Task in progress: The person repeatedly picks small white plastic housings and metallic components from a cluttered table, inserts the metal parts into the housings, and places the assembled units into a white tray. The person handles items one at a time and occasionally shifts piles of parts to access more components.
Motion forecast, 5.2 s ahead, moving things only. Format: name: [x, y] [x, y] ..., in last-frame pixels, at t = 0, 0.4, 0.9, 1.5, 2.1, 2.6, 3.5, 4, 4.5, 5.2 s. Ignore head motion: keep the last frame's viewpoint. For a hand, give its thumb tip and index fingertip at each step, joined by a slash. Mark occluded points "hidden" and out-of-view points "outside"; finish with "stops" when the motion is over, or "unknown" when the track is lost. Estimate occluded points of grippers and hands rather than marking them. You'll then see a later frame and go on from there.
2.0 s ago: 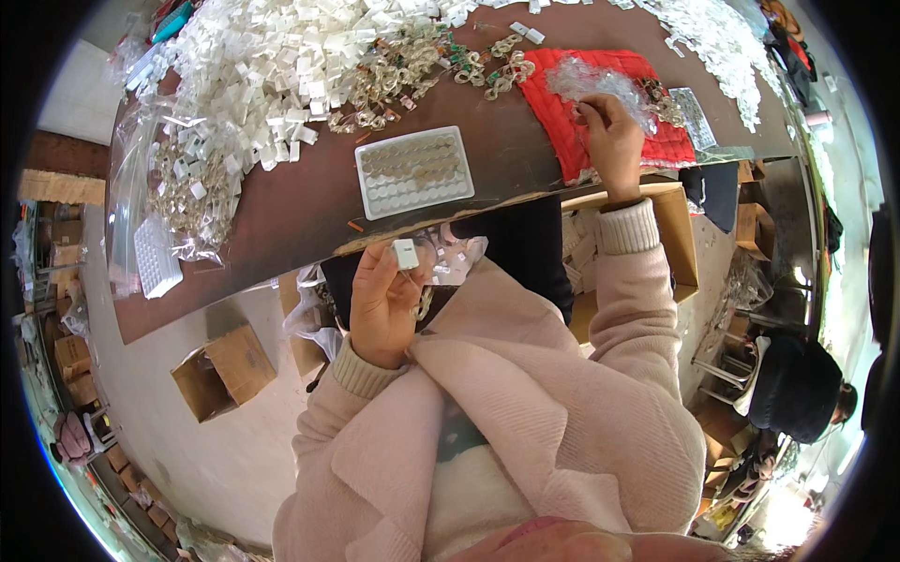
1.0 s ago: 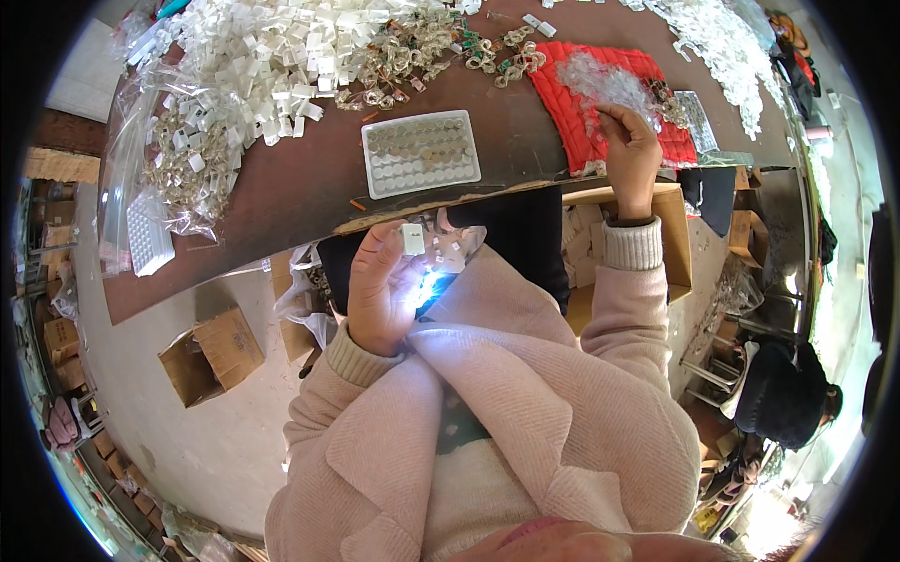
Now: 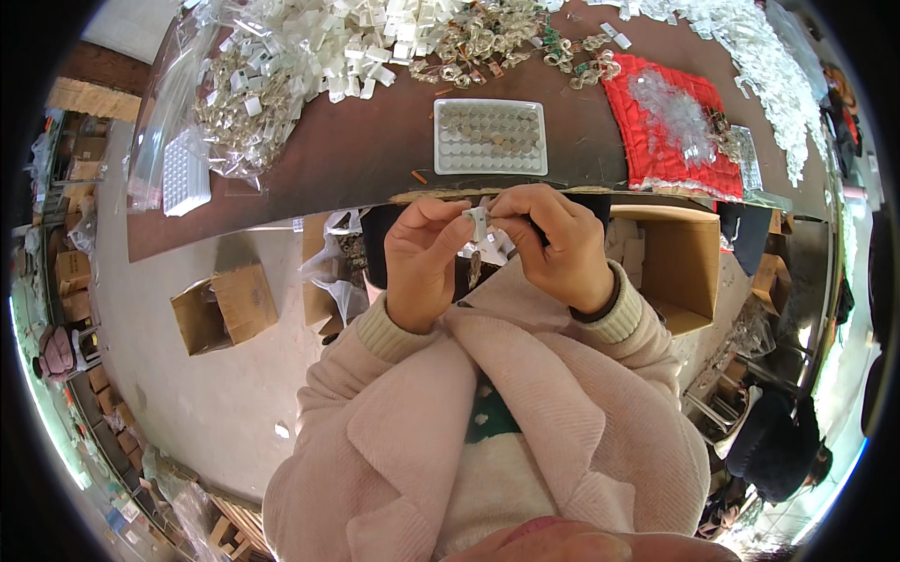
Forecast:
white plastic housing with coiled LED wire: [477, 222] [478, 225] [445, 217] [458, 223] [434, 226] [427, 230] [430, 225] [431, 222] [405, 232] [400, 241]
white hinged plastic housing: hidden hidden hidden hidden hidden hidden hidden [477, 185] [433, 190] [421, 199]
coiled LED wire with green circuit board: hidden hidden [540, 59] [625, 72] [485, 215] [482, 223] [505, 203] [501, 205] [467, 205] [452, 222]
left hand: [464, 225]/[458, 205] [457, 218]/[465, 198] [435, 201]/[457, 196] [451, 207]/[467, 205] [471, 224]/[467, 191] [466, 233]/[462, 201] [371, 104]/[358, 104] [482, 215]/[465, 184] [441, 220]/[429, 204] [439, 230]/[413, 216]
right hand: [503, 219]/[502, 208] [508, 202]/[505, 182] [541, 62]/[535, 50] [637, 66]/[630, 61] [492, 221]/[492, 202] [491, 230]/[485, 209] [519, 208]/[514, 190] [506, 211]/[504, 191] [478, 213]/[479, 201] [461, 237]/[453, 210]

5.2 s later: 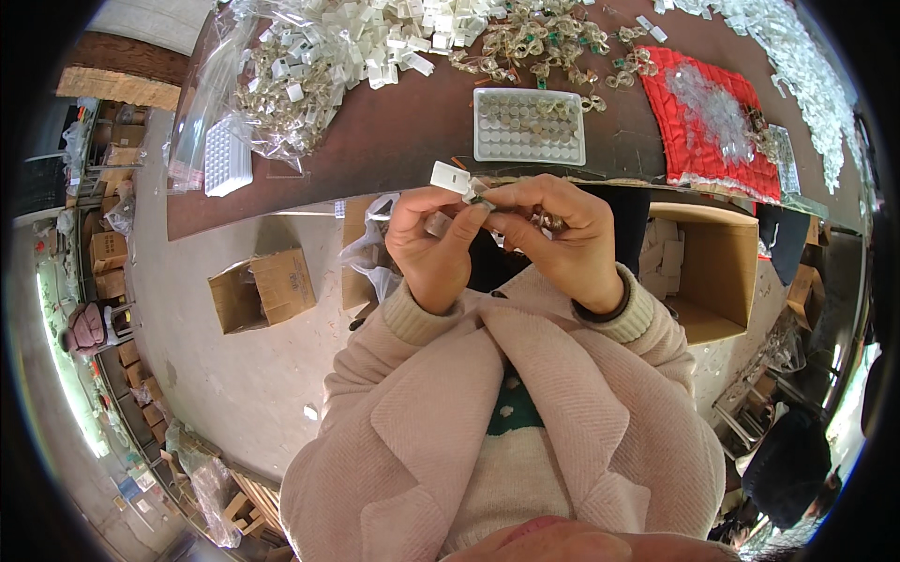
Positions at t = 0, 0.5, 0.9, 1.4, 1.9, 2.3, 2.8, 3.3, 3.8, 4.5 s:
white plastic housing with coiled LED wire: [437, 223] [442, 225] [442, 217] [442, 209] [445, 202] [449, 194] [452, 203] [453, 204] [450, 203] [446, 200]
white hinged plastic housing: [458, 183] [465, 183] [459, 172] [464, 172] [473, 166] [479, 157] [484, 163] [486, 167] [480, 166] [477, 165]
coiled LED wire with green circuit board: [489, 207] [512, 203] [516, 219] [493, 225] [502, 217] [504, 210] [508, 224] [506, 230] [501, 224] [497, 224]
left hand: [476, 215]/[450, 199] [476, 211]/[454, 197] [462, 200]/[454, 196] [457, 189]/[453, 179] [461, 184]/[463, 173] [468, 173]/[469, 162] [475, 184]/[470, 169] [470, 183]/[474, 173] [470, 181]/[467, 177] [465, 180]/[463, 171]
right hand: [497, 222]/[490, 195] [507, 205]/[520, 195] [491, 217]/[486, 189] [545, 143]/[540, 129] [551, 141]/[542, 127] [537, 136]/[534, 125] [514, 181]/[504, 157] [517, 183]/[501, 157] [510, 187]/[495, 152] [501, 167]/[494, 158]

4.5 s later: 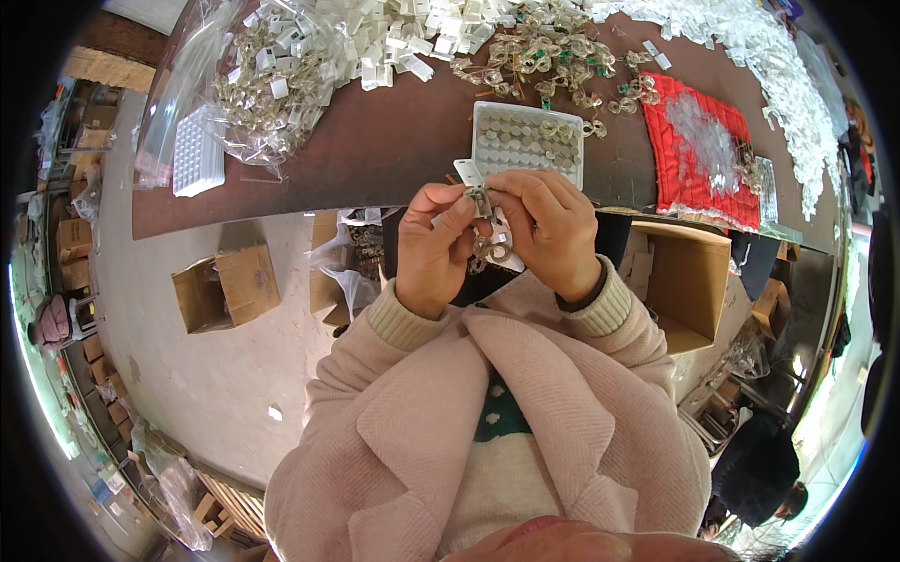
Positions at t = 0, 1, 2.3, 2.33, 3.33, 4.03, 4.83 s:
white hinged plastic housing: [474, 185] [485, 205] [484, 222] [482, 221] [501, 234] [504, 244] [488, 227]
coiled LED wire with green circuit board: [491, 249] [479, 272] [486, 266] [496, 269] [496, 274] [483, 285] [487, 275]
left hand: [460, 201]/[459, 191] [468, 220]/[473, 204] [466, 212]/[483, 210] [466, 211]/[482, 211] [481, 230]/[488, 208] [487, 241]/[489, 222] [472, 217]/[487, 205]
right hand: [501, 191]/[497, 183] [509, 186]/[498, 173] [658, 176]/[661, 163] [670, 178]/[674, 166] [557, 223]/[550, 198] [528, 253]/[518, 221] [560, 174]/[566, 160]

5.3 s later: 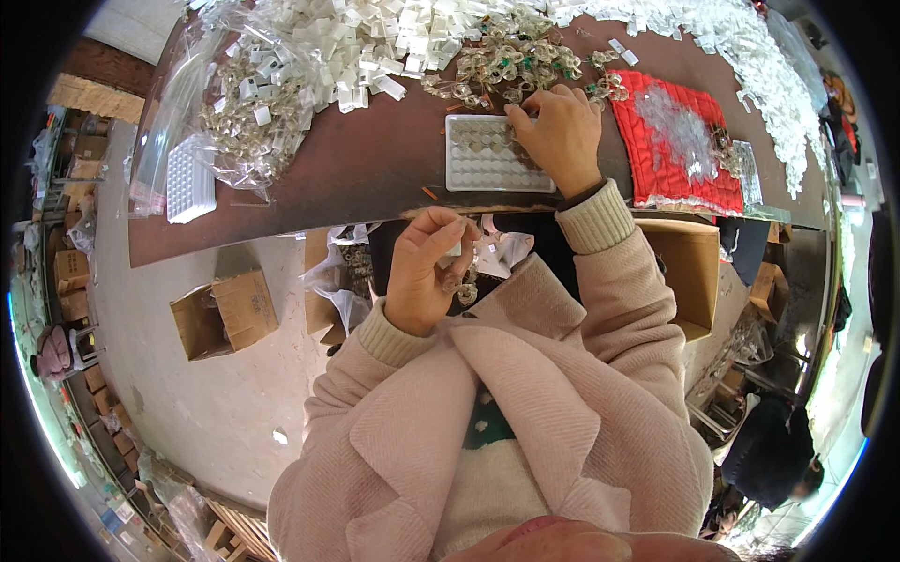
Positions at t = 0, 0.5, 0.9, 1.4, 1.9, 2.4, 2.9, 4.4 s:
white hinged plastic housing: [453, 247] [434, 231] [430, 249] [240, 164] hidden hidden hidden hidden
coiled LED wire with green circuit board: [461, 285] [461, 279] [459, 291] [305, 182] hidden hidden hidden hidden
coiled LED wire with green circuit board: [532, 115] [523, 180] [481, 229] [509, 216] [504, 218] [497, 207] [473, 228] [476, 227]
white hinged plastic housing: hidden hidden hidden hidden hidden [389, 143] [438, 213] [426, 203]
left hand: [452, 223]/[454, 228] [453, 215]/[469, 209] [467, 234]/[471, 223] [280, 121]/[275, 105] [406, 89]/[393, 84] [386, 148]/[378, 134] [455, 239]/[436, 218] [417, 226]/[416, 217]
right hand: [513, 109]/[530, 108] [515, 180]/[517, 162] [493, 241]/[494, 220] [514, 223]/[514, 206] [514, 228]/[515, 211] [506, 219]/[504, 203] [478, 236]/[478, 216] [454, 240]/[472, 219]

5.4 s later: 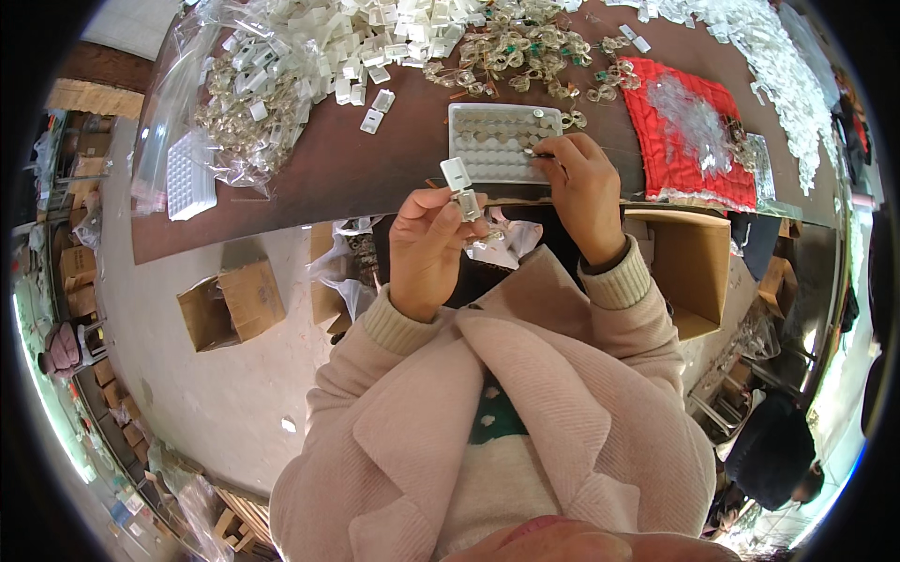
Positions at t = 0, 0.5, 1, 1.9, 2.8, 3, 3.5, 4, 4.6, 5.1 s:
coiled LED wire with green circuit board: [487, 236] [483, 237] [489, 240] [495, 236] [473, 253] [465, 258] [465, 252] [478, 254] stops
white hinged plastic housing: [461, 188] [469, 189] [482, 191] [479, 193] [474, 216] [466, 221] [456, 221] [480, 222] stops
left hand: [445, 209]/[448, 197] [455, 213]/[458, 199] [464, 211]/[472, 199] [462, 210]/[469, 202] [447, 216]/[467, 204] [438, 215]/[468, 200] [432, 221]/[461, 200] [460, 210]/[470, 222] [464, 216]/[476, 210] [467, 216]/[483, 211]
right hand: [538, 162]/[538, 148] [499, 214]/[490, 194] [497, 217]/[489, 199] [504, 209]/[500, 200] [482, 228]/[477, 206] [481, 239]/[470, 220] [476, 240]/[464, 223] [668, 154]/[675, 141] [657, 161]/[659, 156] [669, 153]/[669, 150]

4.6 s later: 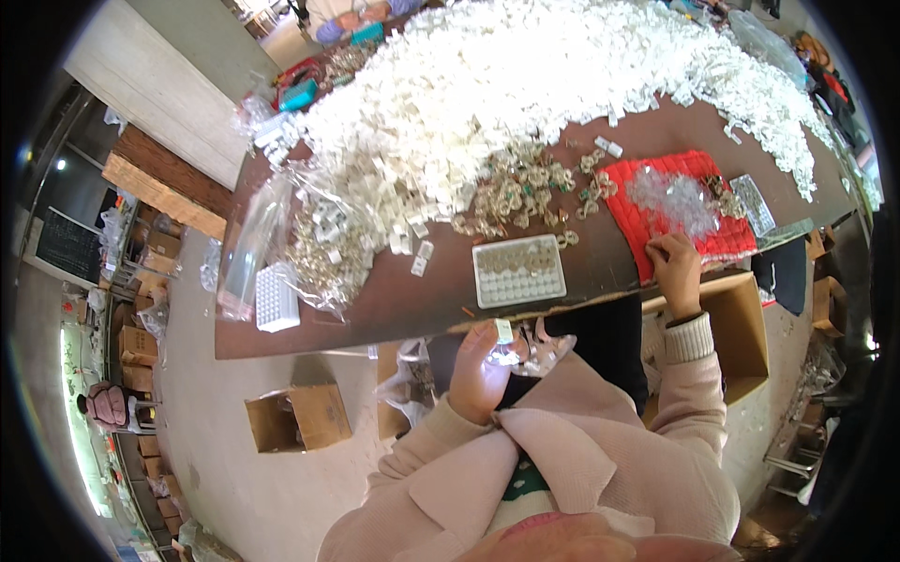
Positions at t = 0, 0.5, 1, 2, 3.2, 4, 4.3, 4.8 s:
coiled LED wire with green circuit board: [499, 355] [503, 353] [516, 365] [514, 355] [524, 368] hidden hidden hidden
white hinged plastic housing: [503, 332] [504, 330] [518, 340] [513, 334] [520, 348] hidden hidden hidden
coiled LED wire: [567, 239] [567, 239] [567, 239] [567, 239] [567, 239] [567, 239] [565, 236] [534, 337]
left hand: [491, 330]/[501, 325] [493, 329]/[505, 325] [502, 334]/[513, 331] [502, 331]/[512, 320] [510, 346]/[511, 337] [501, 338]/[501, 324] [507, 344]/[510, 334] [510, 328]/[516, 310]
right hand: [652, 247]/[653, 243] [664, 236]/[664, 233] [665, 234]/[666, 232] [532, 331]/[532, 323] [532, 344]/[524, 339] [571, 216]/[577, 211] [563, 214]/[569, 211] [540, 328]/[538, 323]

